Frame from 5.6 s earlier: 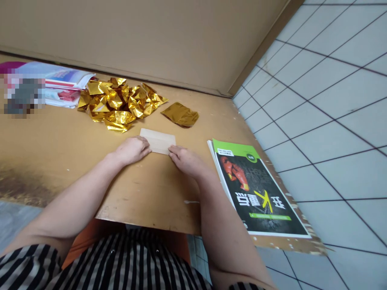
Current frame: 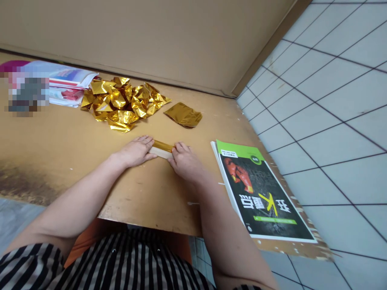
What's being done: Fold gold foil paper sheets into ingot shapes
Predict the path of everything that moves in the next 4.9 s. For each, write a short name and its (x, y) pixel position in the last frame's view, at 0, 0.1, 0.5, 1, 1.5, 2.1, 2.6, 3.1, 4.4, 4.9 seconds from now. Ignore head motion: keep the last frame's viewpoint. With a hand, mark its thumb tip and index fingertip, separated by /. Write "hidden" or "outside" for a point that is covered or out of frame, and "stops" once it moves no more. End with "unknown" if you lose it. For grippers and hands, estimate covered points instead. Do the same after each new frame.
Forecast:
gold foil paper sheet with beige back: (162, 150) (160, 151) (151, 150) (157, 145) stops
left hand: (156, 155)/(154, 142) (157, 152)/(154, 141) (151, 151)/(157, 148) (147, 150)/(158, 151) (158, 157)/(161, 146) (161, 164)/(163, 148) (151, 164)/(152, 152) (151, 156)/(144, 155) (141, 158)/(138, 155) (157, 158)/(158, 149)
right hand: (168, 156)/(169, 152) (163, 157)/(166, 154) (149, 164)/(146, 166) (166, 158)/(159, 149) (169, 156)/(165, 151) (165, 159)/(159, 147) (174, 157)/(165, 155) (175, 157)/(168, 157) (169, 156)/(163, 149) (168, 156)/(163, 150)

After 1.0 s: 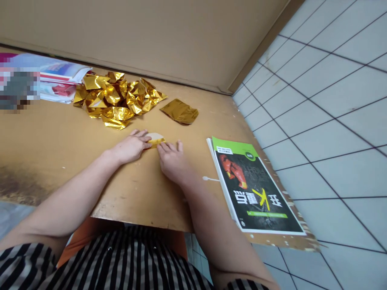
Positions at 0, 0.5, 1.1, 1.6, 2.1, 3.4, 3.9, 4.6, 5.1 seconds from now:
left hand: (143, 147)/(154, 148) (154, 154)/(156, 143) (157, 161)/(159, 145) (146, 161)/(148, 149) (146, 153)/(139, 152) (136, 155)/(134, 152) (152, 155)/(154, 146) (151, 156)/(154, 145) (156, 159)/(158, 153)
right hand: (162, 155)/(155, 146) (165, 153)/(161, 147) (161, 155)/(155, 143) (169, 154)/(160, 152) (171, 154)/(163, 154) (165, 153)/(158, 146) (164, 153)/(158, 147) (166, 152)/(160, 146) (164, 153)/(161, 152)

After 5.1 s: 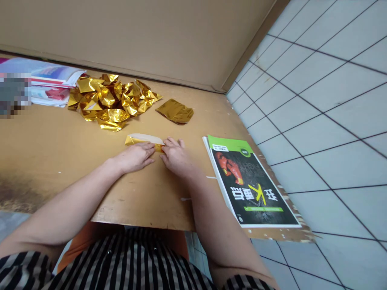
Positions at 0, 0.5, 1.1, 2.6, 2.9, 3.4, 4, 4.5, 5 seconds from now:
right hand: (161, 153)/(158, 152) (164, 150)/(160, 152) (165, 149)/(159, 151) (163, 153)/(156, 152) (160, 150)/(155, 151) (157, 145)/(156, 147) (154, 145)/(155, 143) (161, 143)/(162, 141) (161, 142)/(158, 139)

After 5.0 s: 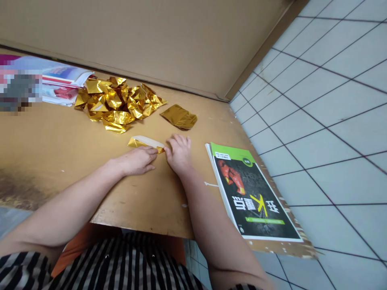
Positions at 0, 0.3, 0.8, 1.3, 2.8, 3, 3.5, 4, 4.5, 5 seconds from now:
gold foil paper sheet with beige back: (148, 145) (148, 145) (150, 144) (150, 144) (157, 142) stops
left hand: (154, 167)/(156, 161) (154, 166)/(158, 159) (161, 167)/(162, 151) (161, 168)/(163, 150) (143, 150)/(148, 148) (143, 147)/(147, 147) (141, 145)/(145, 146) (142, 146)/(145, 143) (142, 143)/(145, 143) (142, 141)/(141, 145)
right hand: (164, 147)/(161, 143) (160, 156)/(152, 153) (164, 153)/(157, 145) (163, 154)/(160, 147) (166, 148)/(164, 146) (166, 148)/(163, 147) (166, 148)/(163, 146) stops

